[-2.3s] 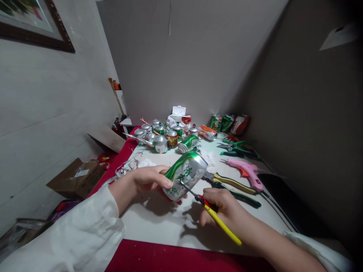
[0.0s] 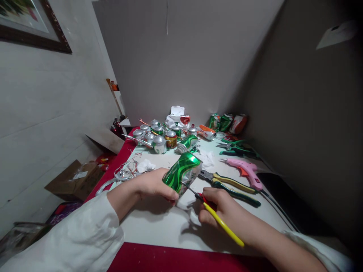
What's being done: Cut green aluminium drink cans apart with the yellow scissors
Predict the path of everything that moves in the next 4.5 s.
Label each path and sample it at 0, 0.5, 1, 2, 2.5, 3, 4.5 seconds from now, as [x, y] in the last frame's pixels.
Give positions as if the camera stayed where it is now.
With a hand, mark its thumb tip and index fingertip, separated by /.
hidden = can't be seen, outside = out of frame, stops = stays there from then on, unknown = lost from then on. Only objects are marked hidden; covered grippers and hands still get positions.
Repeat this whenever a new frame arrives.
green aluminium drink can: [181, 175] [181, 175] [184, 173] [182, 181] [183, 180] [185, 180] [186, 182]
yellow and red handled scissors: [208, 208] [207, 209] [206, 207] [209, 213] [208, 213] [209, 212] [213, 214]
left hand: [179, 202]/[178, 195] [176, 201]/[177, 191] [180, 198]/[183, 183] [171, 195]/[182, 188] [182, 208]/[180, 196] [180, 204]/[182, 194] [177, 206]/[176, 198]
right hand: [194, 215]/[208, 214] [191, 216]/[211, 219] [191, 214]/[205, 212] [192, 229]/[209, 225] [195, 225]/[204, 216] [190, 221]/[208, 220] [207, 226]/[205, 223]

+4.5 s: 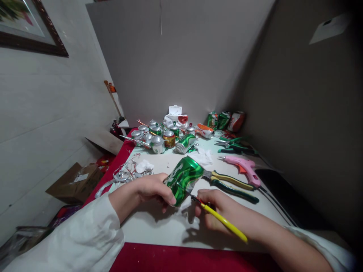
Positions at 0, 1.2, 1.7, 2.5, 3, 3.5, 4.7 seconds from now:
yellow and red handled scissors: [210, 211] [206, 207] [205, 208] [207, 206] [206, 205] [207, 207] [207, 211]
left hand: [174, 204]/[174, 196] [180, 205]/[176, 192] [172, 199]/[178, 196] [180, 203]/[177, 198] [182, 201]/[178, 191] [170, 198]/[182, 195] [179, 210]/[177, 203]
right hand: [204, 223]/[202, 220] [190, 217]/[212, 214] [193, 219]/[200, 216] [193, 216]/[204, 213] [188, 215]/[208, 213] [192, 222]/[204, 218] [191, 227]/[200, 215]

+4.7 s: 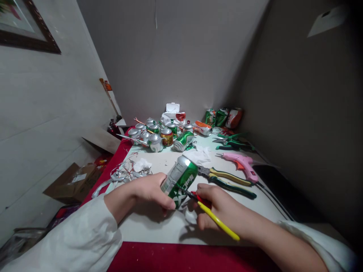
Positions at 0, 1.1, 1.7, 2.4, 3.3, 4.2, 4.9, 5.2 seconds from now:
yellow and red handled scissors: [205, 209] [207, 208] [208, 207] [205, 206] [201, 207] [202, 205] [201, 203] [207, 189]
left hand: [176, 210]/[175, 202] [174, 211]/[175, 203] [176, 212]/[176, 198] [181, 205]/[180, 189] [180, 203]/[181, 191] [180, 206]/[179, 193] [179, 205]/[179, 186] [176, 201]/[177, 178]
right hand: [189, 226]/[198, 213] [196, 224]/[203, 213] [191, 222]/[211, 216] [189, 215]/[210, 214] [188, 223]/[204, 209] [189, 219]/[204, 208] [187, 212]/[205, 213] [193, 193]/[205, 200]

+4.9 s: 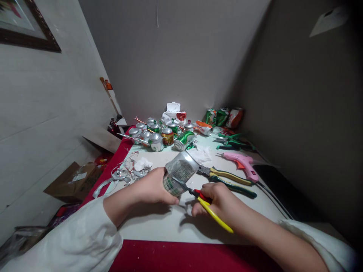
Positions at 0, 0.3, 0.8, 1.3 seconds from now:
green aluminium drink can: [179, 176] [172, 179] [168, 171] [152, 163]
yellow and red handled scissors: [201, 202] [207, 188] [209, 185] [201, 199]
cut-off half of green can: hidden [191, 168] [184, 171] [184, 171]
left hand: [179, 203]/[179, 185] [177, 199]/[178, 177] [172, 191]/[178, 162] [155, 181]/[160, 152]
right hand: [188, 211]/[206, 212] [194, 192]/[206, 199] [196, 187]/[211, 194] [202, 200]/[207, 199]

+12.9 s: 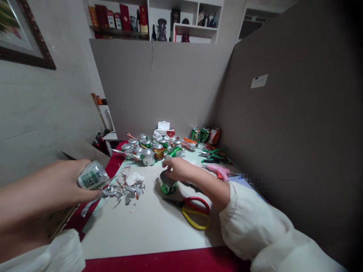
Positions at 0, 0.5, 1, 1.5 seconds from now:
green aluminium drink can: hidden [98, 173] [110, 164] [134, 163]
white paper tissue: hidden [189, 162] [186, 153] [165, 155]
right hand: [166, 171]/[165, 166] [185, 170]/[185, 165] [190, 144]/[192, 144] [173, 153]/[173, 151]

